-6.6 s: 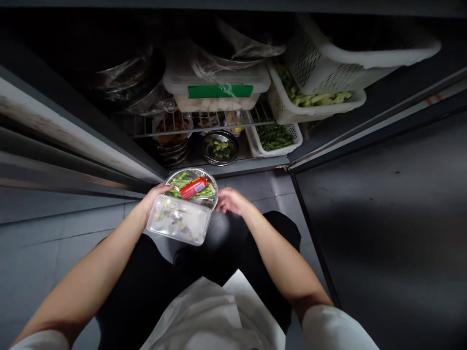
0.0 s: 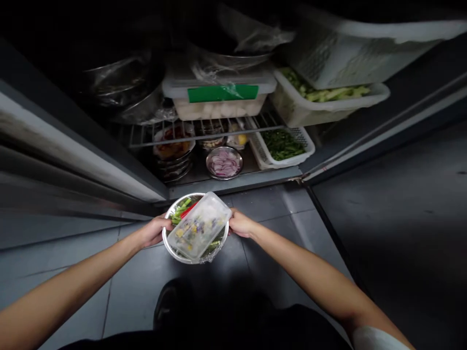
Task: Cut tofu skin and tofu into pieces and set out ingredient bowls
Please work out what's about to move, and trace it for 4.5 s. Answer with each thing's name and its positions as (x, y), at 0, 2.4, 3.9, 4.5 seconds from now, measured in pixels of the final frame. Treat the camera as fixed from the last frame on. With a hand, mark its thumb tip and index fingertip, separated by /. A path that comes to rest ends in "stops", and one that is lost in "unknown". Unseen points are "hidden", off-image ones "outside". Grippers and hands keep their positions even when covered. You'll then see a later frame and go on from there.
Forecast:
clear lidded plastic food box: (199, 227) (187, 160) stops
wrapped steel bowl of chili and diced meat: hidden hidden (70, 180) (83, 273)
right hand: (218, 226)/(215, 221) (84, 204)/(92, 195) (89, 180)/(92, 177) (91, 191)/(102, 192)

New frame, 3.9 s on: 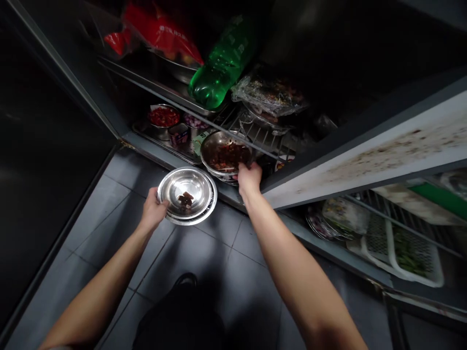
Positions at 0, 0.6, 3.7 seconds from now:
wrapped steel bowl of chili and diced meat: (226, 154) (181, 222) (137, 231)
left hand: (168, 201)/(164, 192) (167, 230)/(156, 221) (105, 232)/(111, 215)
right hand: (239, 164)/(239, 161) (234, 172)/(237, 176) unknown

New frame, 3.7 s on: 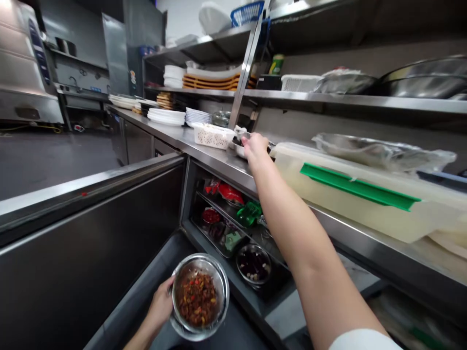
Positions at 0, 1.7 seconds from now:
wrapped steel bowl of chili and diced meat: (198, 296) outside
left hand: (188, 287)/(187, 278) (230, 259)/(227, 247)
right hand: (249, 134)/(248, 129) outside

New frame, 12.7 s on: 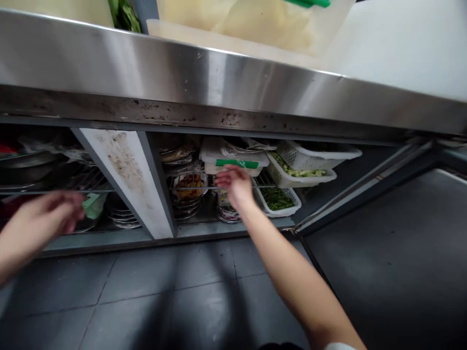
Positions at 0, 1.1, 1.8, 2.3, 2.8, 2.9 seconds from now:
wrapped steel bowl of peas and carrots: hidden (246, 223) (194, 243) hidden hidden hidden
wrapped steel bowl of lobster: (244, 146) (226, 255) (284, 230) (216, 251) (206, 265) (209, 262)
left hand: (95, 210)/(94, 218) (207, 235)/(206, 238) (174, 253)/(171, 251) unknown
right hand: (225, 166)/(224, 164) (258, 247)/(261, 243) (297, 255)/(301, 243) (243, 226)/(237, 233) (226, 238)/(224, 257) (226, 245)/(228, 253)

